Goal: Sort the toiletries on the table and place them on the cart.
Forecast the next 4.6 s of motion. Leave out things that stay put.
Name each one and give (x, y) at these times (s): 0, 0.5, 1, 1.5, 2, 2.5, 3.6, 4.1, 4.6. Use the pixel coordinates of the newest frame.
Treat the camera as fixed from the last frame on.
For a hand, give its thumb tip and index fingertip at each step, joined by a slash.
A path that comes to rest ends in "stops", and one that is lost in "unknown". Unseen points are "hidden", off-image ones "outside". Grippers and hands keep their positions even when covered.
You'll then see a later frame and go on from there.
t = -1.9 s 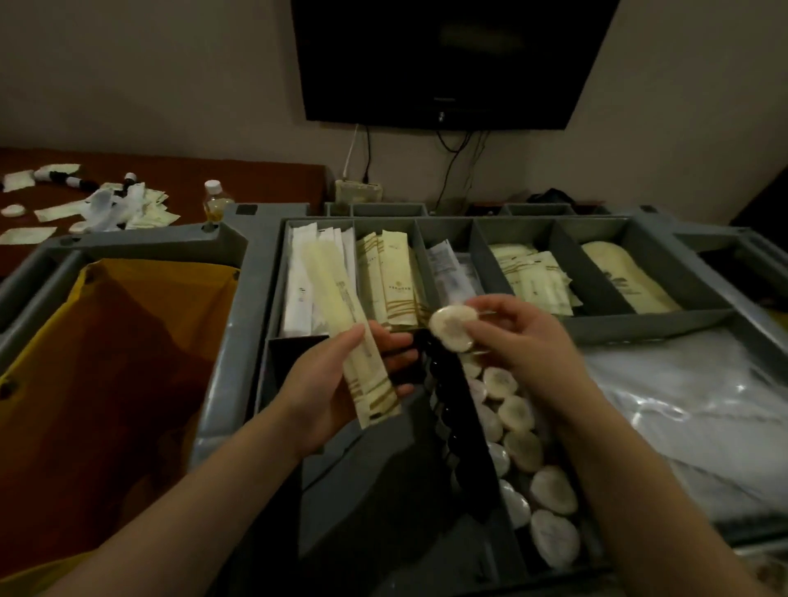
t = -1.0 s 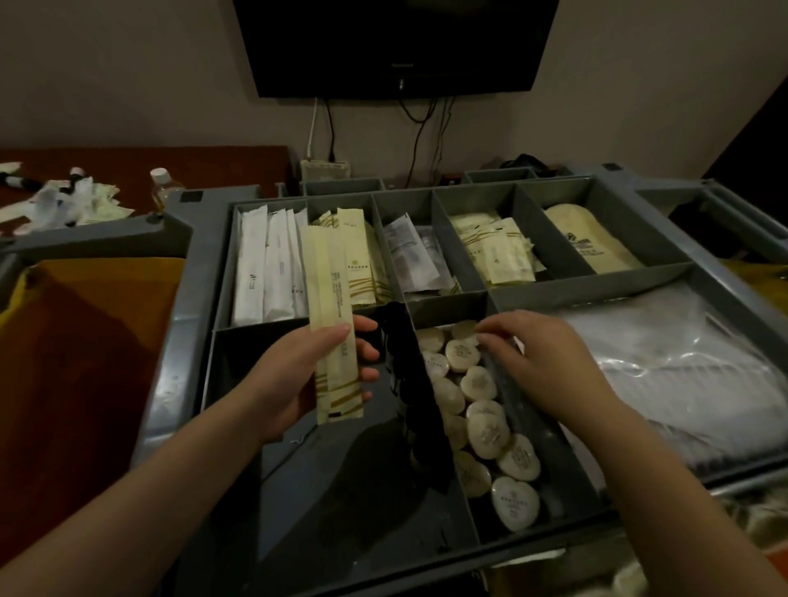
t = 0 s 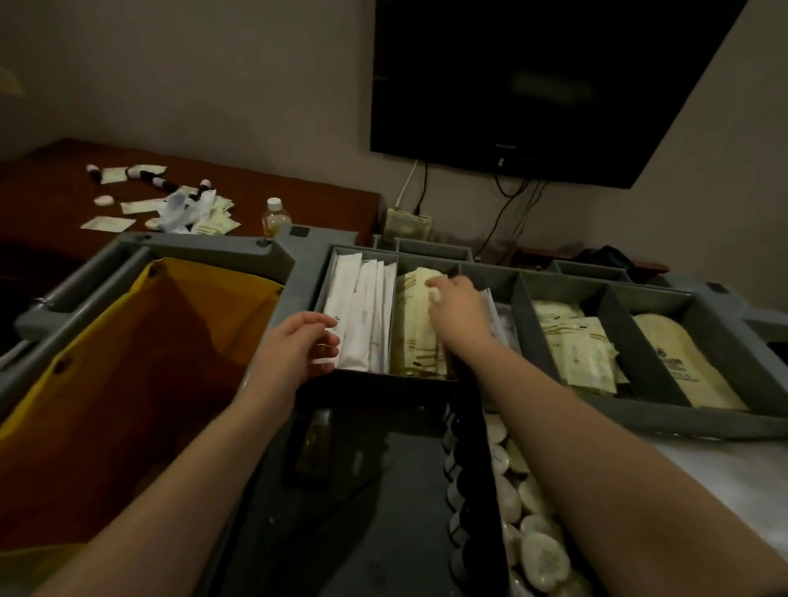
left hand: (320, 324)/(337, 325) (337, 324)/(356, 336) (325, 415)/(355, 421) outside outside outside outside outside (5, 199)/(18, 198)
right hand: (435, 299)/(427, 280) (473, 330)/(455, 311) (597, 385)/(561, 369) outside outside outside outside outside (55, 216)/(79, 209)

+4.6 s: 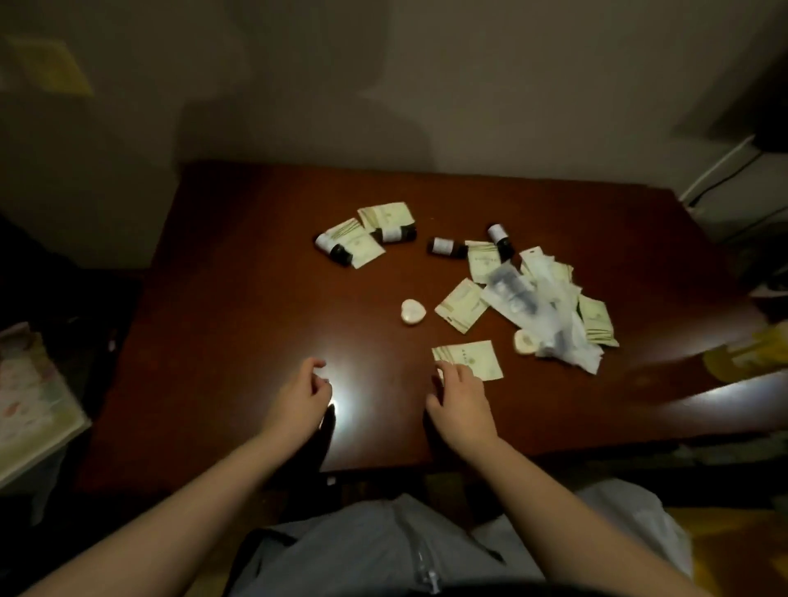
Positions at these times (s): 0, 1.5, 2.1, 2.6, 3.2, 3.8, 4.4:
cream sachet with gold stripes: (469, 361) (522, 287) (573, 234) (531, 265) (786, 528) hidden hidden
second cream sachet with gold stripes: (463, 304) (474, 316) (497, 283) hidden hidden hidden hidden
frosted cotton swab packet: (517, 299) (517, 299) (551, 237) (496, 276) (689, 523) hidden hidden
frosted razor packet: (568, 338) (568, 338) (602, 307) (535, 356) outside hidden hidden
long white packet: (542, 271) (542, 271) (589, 193) (555, 206) outside hidden hidden
left hand: (326, 379)/(326, 361) (477, 309)/(456, 297) (493, 275)/(473, 269) (514, 240)/(506, 241) (694, 464)/(697, 416) unknown
right hand: (431, 389)/(437, 358) (524, 293)/(532, 270) (560, 237)/(562, 219) (507, 270)/(521, 243) (783, 517)/(752, 484) unknown

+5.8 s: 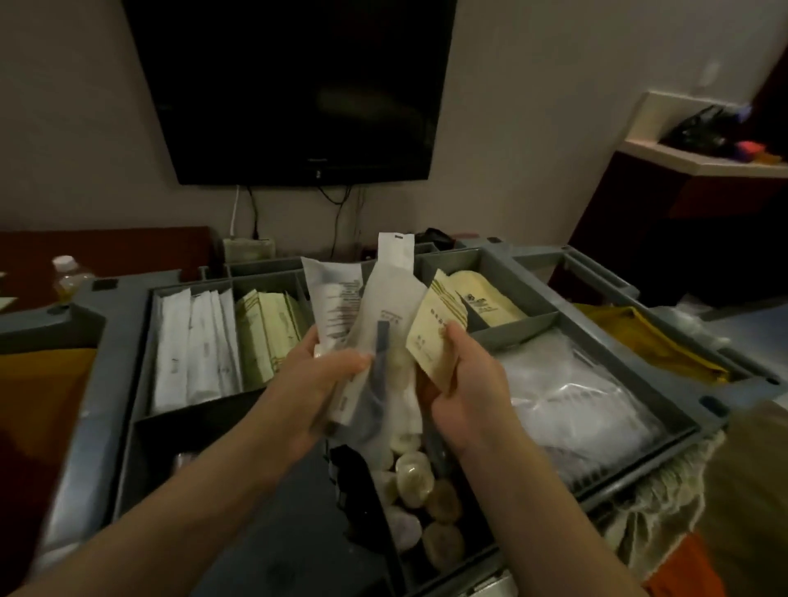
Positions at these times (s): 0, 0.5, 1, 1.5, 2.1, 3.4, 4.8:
cream sachet with gold stripes: (436, 330) (461, 321) (414, 305) (418, 312) stops
frosted cotton swab packet: (334, 308) (372, 318) (332, 293) (291, 313) (33, 349) (93, 346) (158, 371)
frosted razor packet: (373, 363) (390, 352) (353, 331) (329, 359) (132, 366) (183, 364) (335, 318)
long white packet: (399, 332) (458, 318) (401, 297) (351, 299) (240, 310) hidden (215, 323)
left hand: (367, 356)/(371, 321) (412, 352)/(406, 325) (372, 324)/(362, 297) (338, 349)/(316, 322) (113, 361)/(78, 338) (162, 359)/(132, 334) (169, 357)/(163, 339)
right hand: (437, 323)/(424, 322) (470, 309)/(476, 288) (426, 289)/(425, 266) (346, 322)/(333, 323) (242, 308)/(242, 308) (153, 363)/(181, 315) (264, 344)/(255, 337)

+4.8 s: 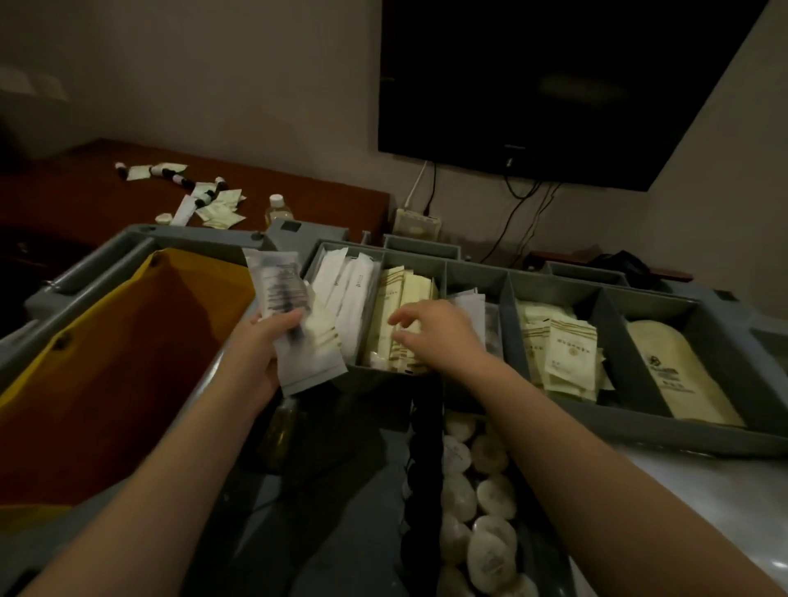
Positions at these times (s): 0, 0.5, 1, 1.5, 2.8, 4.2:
second cream sachet with gold stripes: (319, 326) (320, 329) hidden hidden (362, 338) (569, 355)
heart-shaped wrapped soap: hidden hidden hidden hidden (334, 348) (472, 419)
frosted cotton swab packet: (293, 320) (299, 314) (351, 335) (374, 352) (463, 328) (480, 336)
small white wrapped soap: hidden (377, 347) (493, 441) (482, 465) stops
left hand: (305, 311)/(307, 293) (307, 307)/(307, 287) (358, 337)/(367, 320) (384, 351)/(390, 333) (372, 340)/(373, 339) (481, 386)/(497, 380)
right hand: (389, 328)/(384, 317) (367, 354)/(379, 349) (484, 438)/(479, 424) (461, 379)/(451, 380) (451, 304)/(460, 287) (562, 365)/(546, 354)

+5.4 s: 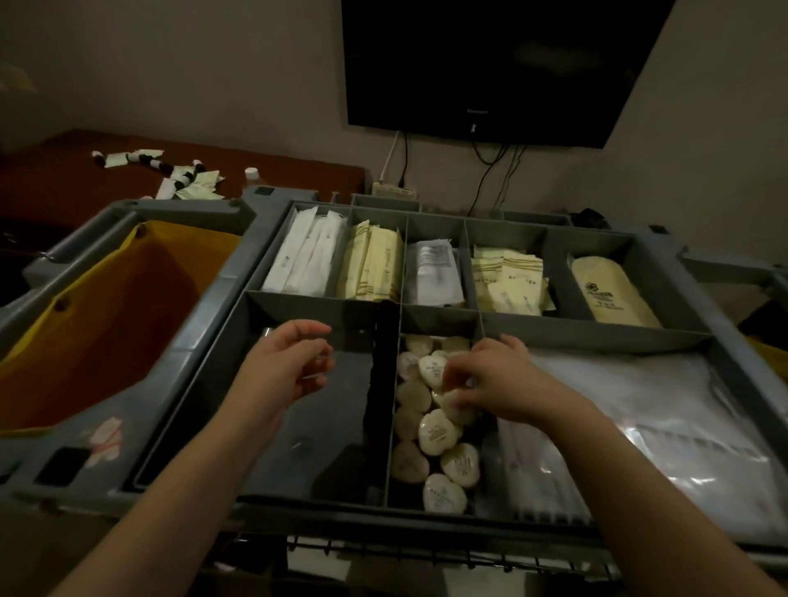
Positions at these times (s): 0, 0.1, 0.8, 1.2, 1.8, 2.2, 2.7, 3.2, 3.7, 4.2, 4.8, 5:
left hand: (323, 342)/(332, 330) (323, 346)/(332, 335) (342, 424)/(358, 425) outside outside outside outside outside outside outside (98, 179)/(111, 182) (121, 196)/(129, 203)
right hand: (444, 388)/(437, 377) (447, 387)/(434, 378) (482, 459)/(472, 448) outside outside outside outside outside outside (5, 185)/(1, 184) (130, 198)/(157, 194) (141, 208)/(166, 208)

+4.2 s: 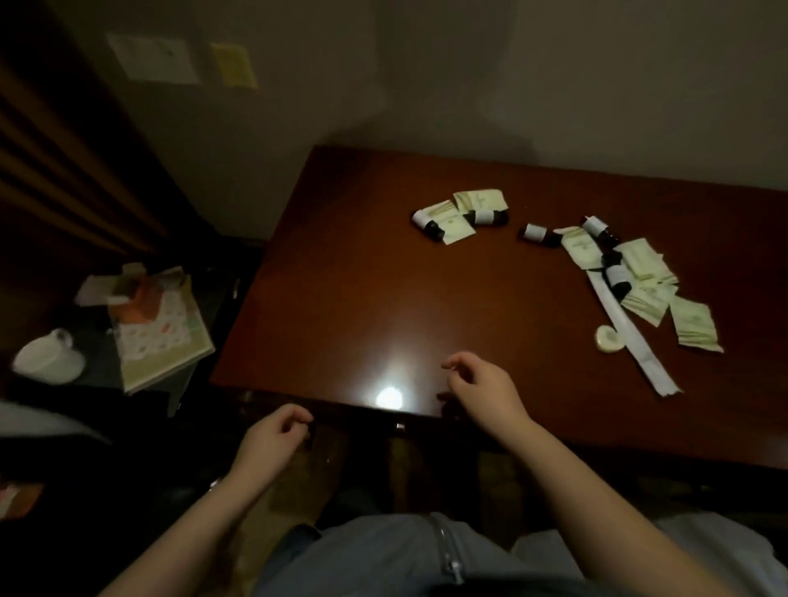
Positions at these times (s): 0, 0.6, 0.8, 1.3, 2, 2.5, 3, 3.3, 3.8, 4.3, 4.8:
second long white packet: (632, 332) (632, 332) (623, 324) (613, 259) (573, 249) (606, 272) (620, 273) (584, 277) (573, 280) (565, 303) outside
cream heart-shaped soap: (608, 337) (608, 337) (608, 342) (621, 290) hidden hidden hidden hidden (575, 280) hidden hidden
bunch of cream sachets: (656, 286) (656, 286) (656, 286) (656, 286) (645, 281) (618, 276) (618, 275) (584, 284) (574, 258) (600, 294) outside
small dark bottle with white label: (617, 277) (617, 277) (617, 277) (617, 277) (617, 277) (607, 288) (597, 300) (591, 308) hidden hidden hidden
left hand: (303, 427)/(314, 428) (519, 302)/(512, 293) (563, 332)/(553, 332) (626, 270)/(632, 276) (572, 253)/(560, 250) (608, 262)/(608, 270) (645, 260)/(625, 270) (598, 269)/(594, 278) (578, 245)/(585, 250) (605, 295)/(602, 297) outside
right hand: (454, 374)/(441, 370) (584, 337)/(626, 324) (588, 346)/(618, 337) (607, 286)/(613, 259) (644, 256)/(670, 253) (615, 264)/(611, 254) (636, 260)/(630, 246) (599, 266)/(588, 261) (585, 245)/(590, 247) (625, 303)/(639, 307) outside

